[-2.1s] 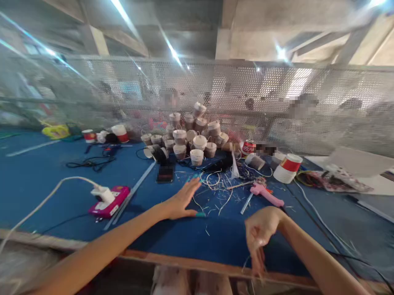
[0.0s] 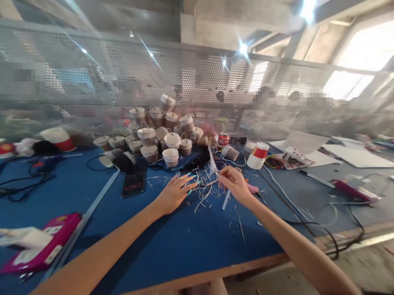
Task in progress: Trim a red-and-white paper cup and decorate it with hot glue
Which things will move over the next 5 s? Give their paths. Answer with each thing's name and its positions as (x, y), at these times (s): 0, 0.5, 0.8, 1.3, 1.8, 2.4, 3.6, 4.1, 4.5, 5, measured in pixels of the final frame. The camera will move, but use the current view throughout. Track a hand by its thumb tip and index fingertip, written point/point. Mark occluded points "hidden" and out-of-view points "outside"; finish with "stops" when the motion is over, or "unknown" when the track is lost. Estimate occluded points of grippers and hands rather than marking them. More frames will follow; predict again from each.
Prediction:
red-and-white paper cup: (258, 156) (259, 157) (259, 155) (282, 127) (186, 181) (174, 175) (178, 177) (178, 177) (178, 177) (181, 179)
scissors with dark blue handles: hidden hidden hidden hidden hidden hidden (216, 153) (217, 147) (215, 145) (222, 148)
left hand: (186, 191)/(197, 184) (188, 192)/(196, 184) (189, 194)/(195, 186) (189, 194)/(195, 182) (184, 186)/(186, 172) (174, 177)/(177, 171) (176, 181)/(181, 173) (176, 180)/(180, 172) (176, 181)/(181, 172) (180, 184)/(183, 173)
right hand: (218, 176)/(221, 177) (255, 144)/(265, 143) (257, 148)/(264, 148) (274, 122)/(296, 115) (184, 192)/(191, 174) (223, 191)/(224, 186) (213, 152)/(214, 151) (219, 154)/(221, 151) (209, 147)/(209, 151) (225, 158)/(224, 156)

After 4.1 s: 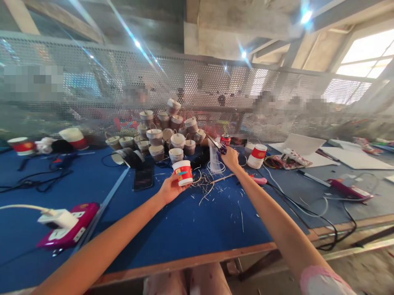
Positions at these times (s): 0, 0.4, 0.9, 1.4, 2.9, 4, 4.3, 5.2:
red-and-white paper cup: (183, 173) (183, 172) (185, 174) (187, 178) (191, 185) stops
scissors with dark blue handles: (219, 147) (216, 145) (222, 148) (217, 173) (208, 177) stops
left hand: (181, 176)/(184, 169) (182, 176)/(185, 168) (185, 178)/(187, 169) (188, 182)/(189, 175) (193, 188)/(194, 180) stops
right hand: (220, 153)/(222, 151) (211, 146)/(211, 150) (225, 156)/(225, 154) (216, 176)/(215, 174) (208, 181)/(214, 179) (211, 182)/(216, 181) stops

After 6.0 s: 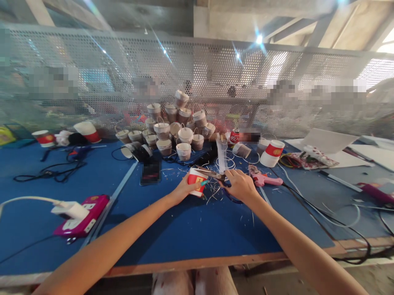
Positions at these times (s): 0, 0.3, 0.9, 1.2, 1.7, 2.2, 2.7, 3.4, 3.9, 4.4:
left hand: (203, 185)/(200, 176) (204, 184)/(199, 176) (206, 184)/(198, 176) (205, 185)/(196, 175) (204, 185)/(195, 175) (205, 184)/(202, 176) (206, 186)/(199, 173) (204, 183)/(195, 173) (205, 185)/(194, 174) (203, 184)/(192, 171)

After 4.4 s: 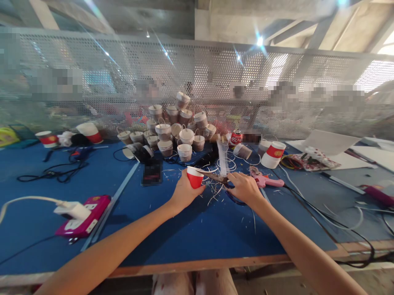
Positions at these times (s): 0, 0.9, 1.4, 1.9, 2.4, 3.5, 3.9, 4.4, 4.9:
red-and-white paper cup: (195, 178) (194, 177) (195, 177) (192, 171) (189, 171) (190, 171) (190, 171) (191, 172) (189, 170)
scissors with dark blue handles: (218, 178) (218, 179) (218, 179) (215, 173) (212, 170) stops
left hand: (204, 185)/(193, 172) (203, 185)/(192, 168) (204, 186)/(191, 166) (200, 179)/(187, 160) (195, 177)/(188, 169) (195, 178)/(187, 168) (195, 178)/(187, 167) (198, 177)/(188, 168) (195, 175)/(186, 168)
right hand: (226, 185)/(228, 180) (224, 183)/(227, 181) (222, 183)/(225, 181) (218, 177)/(222, 175) (212, 174)/(217, 172) (216, 176)/(220, 173) (214, 175)/(219, 172) stops

